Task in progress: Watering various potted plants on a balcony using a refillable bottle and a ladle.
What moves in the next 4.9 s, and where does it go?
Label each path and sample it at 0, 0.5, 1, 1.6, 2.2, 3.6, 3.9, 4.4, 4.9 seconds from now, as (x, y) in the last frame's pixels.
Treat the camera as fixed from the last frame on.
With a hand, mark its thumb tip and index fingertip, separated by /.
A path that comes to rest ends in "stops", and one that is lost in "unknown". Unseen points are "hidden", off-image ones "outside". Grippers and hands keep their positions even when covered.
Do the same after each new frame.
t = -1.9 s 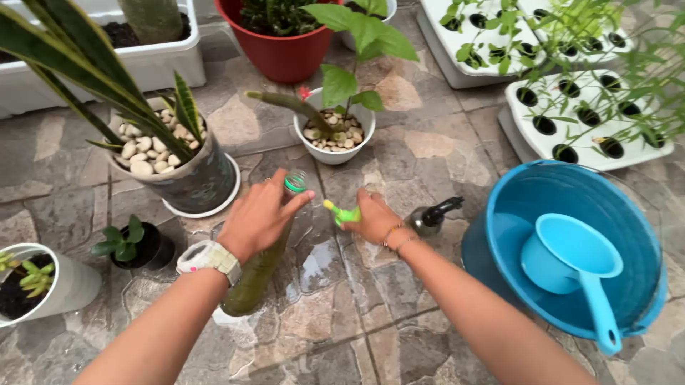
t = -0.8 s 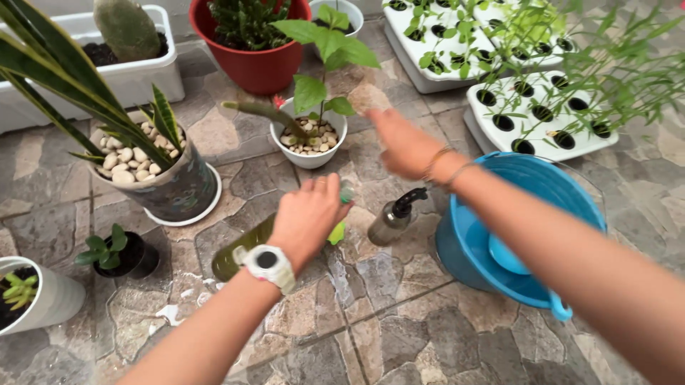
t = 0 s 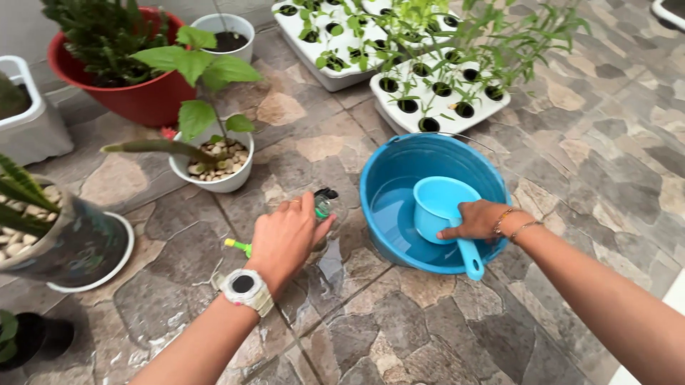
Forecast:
clear bottle with greenish liquid: (319, 219) (333, 253) (370, 232) (369, 215) (367, 235) (354, 226) stops
light blue plastic ladle: (446, 212) (434, 191) (425, 206) (438, 187) (457, 167) (433, 130) (424, 134) stops
left hand: (334, 217)/(303, 211) (375, 201)/(339, 195) (394, 206)/(372, 191) (391, 204)/(373, 188) (379, 192)/(361, 180) (371, 204)/(346, 185) stops
right hand: (438, 238)/(468, 222) (448, 214)/(452, 190) (437, 226)/(442, 212) (465, 206)/(467, 209) (479, 193)/(478, 189) (456, 175)/(457, 160) (447, 179)/(449, 163) stops

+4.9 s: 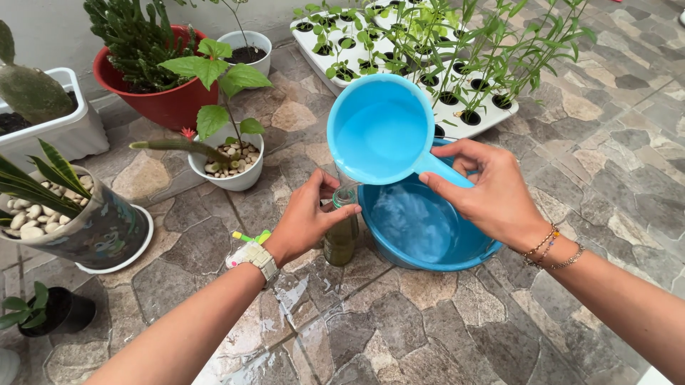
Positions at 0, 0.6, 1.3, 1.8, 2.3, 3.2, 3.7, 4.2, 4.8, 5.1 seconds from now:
light blue plastic ladle: (382, 132) (380, 132) (380, 130) (377, 131) (374, 131) (370, 133) (367, 131) (364, 131) (360, 128) (359, 127)
right hand: (425, 180)/(431, 161) (424, 181)/(431, 161) (424, 181)/(433, 159) (422, 182)/(431, 159) (418, 182)/(429, 158) (416, 185)/(427, 159) (416, 186)/(425, 160) (413, 188)/(421, 161) (410, 189)/(413, 162) (408, 192)/(412, 163)

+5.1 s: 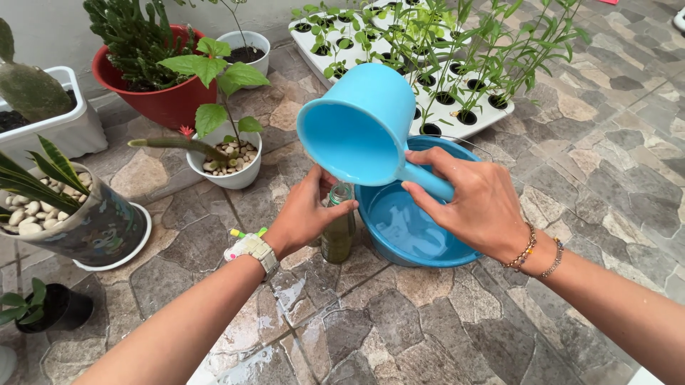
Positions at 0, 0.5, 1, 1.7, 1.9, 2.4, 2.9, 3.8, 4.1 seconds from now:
clear bottle with greenish liquid: (338, 229) (341, 251) (349, 251) (345, 231) (343, 231) (342, 230) stops
light blue plastic ladle: (359, 125) (412, 160) (434, 205) (417, 174) (413, 146) (382, 142) (371, 140) stops
left hand: (356, 206)/(333, 177) (377, 195)/(358, 172) (380, 196)/(364, 176) (358, 213)/(328, 187) (352, 213)/(331, 192) (346, 215)/(337, 192) (348, 206)/(333, 183) (349, 210)/(328, 191) (349, 211)/(327, 191)
right hand: (408, 189)/(411, 161) (452, 192)/(457, 165) (453, 224)/(451, 211) (453, 202)/(453, 194) (450, 185)/(453, 174) (429, 190)/(432, 170) (421, 191)/(427, 166) stops

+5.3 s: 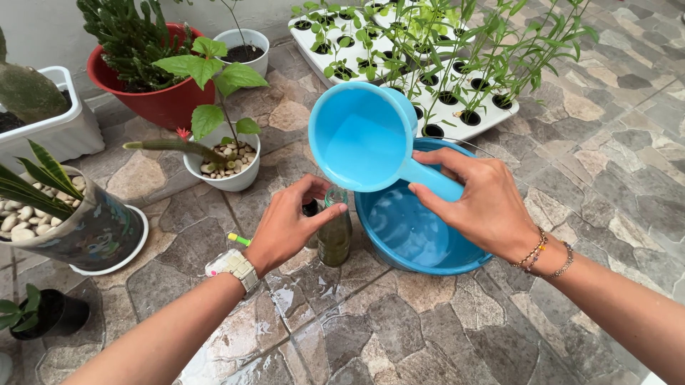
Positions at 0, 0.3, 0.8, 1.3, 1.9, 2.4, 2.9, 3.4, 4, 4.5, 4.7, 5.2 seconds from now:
clear bottle with greenish liquid: (334, 232) (334, 233) (329, 236) (329, 236) (329, 236) (329, 236) (280, 258) (101, 314) (83, 310) (93, 294) stops
green and yellow sprinkler cap: (242, 241) (242, 241) (242, 241) (242, 241) (242, 241) (242, 241) (242, 241) (242, 241) (242, 241) (242, 241) (229, 271) (183, 212)
light blue plastic ladle: (363, 138) (362, 139) (360, 139) (360, 140) (402, 181) (400, 230) stops
left hand: (345, 209)/(325, 193) (345, 209)/(325, 191) (322, 184)/(324, 187) (324, 181)/(326, 178) (362, 185)/(356, 176) (312, 175)/(308, 177) (286, 254)/(287, 206) (175, 271)/(172, 225) (154, 270)/(139, 234) (161, 265)/(145, 242) (160, 263)/(142, 240) (158, 266)/(140, 238)
right hand: (416, 190)/(418, 160) (414, 192)/(417, 161) (414, 194)/(415, 164) (413, 192)/(415, 162) (441, 204)/(439, 187) (388, 228)/(379, 185) (301, 246)/(306, 219) (153, 272)/(166, 245) (178, 293)/(178, 251) (249, 284)/(236, 252) (253, 291)/(241, 263) (207, 215)/(205, 210)

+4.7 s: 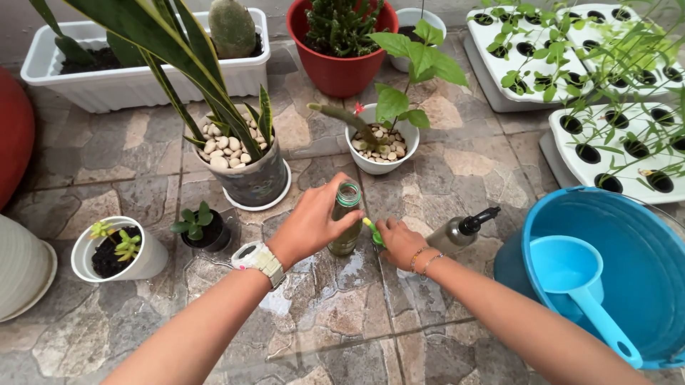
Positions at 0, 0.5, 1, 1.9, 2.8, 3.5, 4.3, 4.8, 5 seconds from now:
green and yellow sprinkler cap: (376, 233) (386, 173) (365, 180) (350, 175) (350, 180) (355, 169) (357, 166) (363, 170) (365, 174)
left hand: (363, 214)/(351, 187) (365, 217)/(354, 186) (367, 213)/(346, 168) (352, 203)/(334, 158) (345, 205)/(344, 165) (351, 203)/(344, 171) (345, 200)/(340, 170) (353, 205)/(348, 174) (360, 212)/(353, 176)
right hand: (383, 257)/(380, 228) (395, 181)/(392, 174) (350, 197)/(361, 154) (348, 198)/(360, 176) (359, 201)/(342, 170) (350, 202)/(343, 174) (340, 198)/(346, 179) (344, 201)/(343, 185) (341, 205)/(349, 177)

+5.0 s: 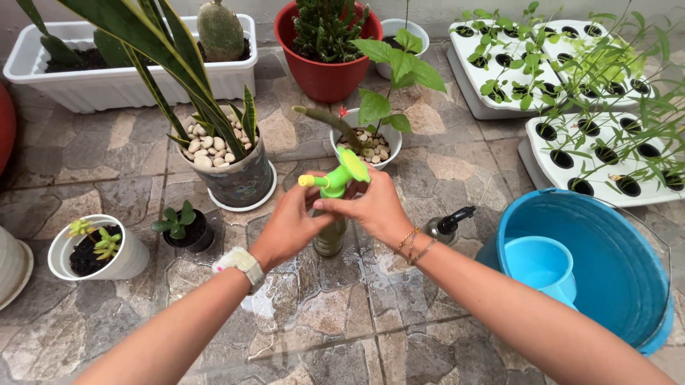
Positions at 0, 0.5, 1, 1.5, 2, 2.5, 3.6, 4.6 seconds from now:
clear bottle with greenish liquid: (330, 229) (325, 225) (329, 149) hidden hidden hidden outside outside
green and yellow sprinkler cap: (339, 174) (333, 170) (356, 28) hidden hidden hidden outside outside
left hand: (338, 214)/(332, 179) (322, 206)/(318, 178) (359, 84)/(337, 60) unknown
right hand: (319, 206)/(327, 180) (322, 209)/(335, 163) (339, 187)/(334, 123) unknown

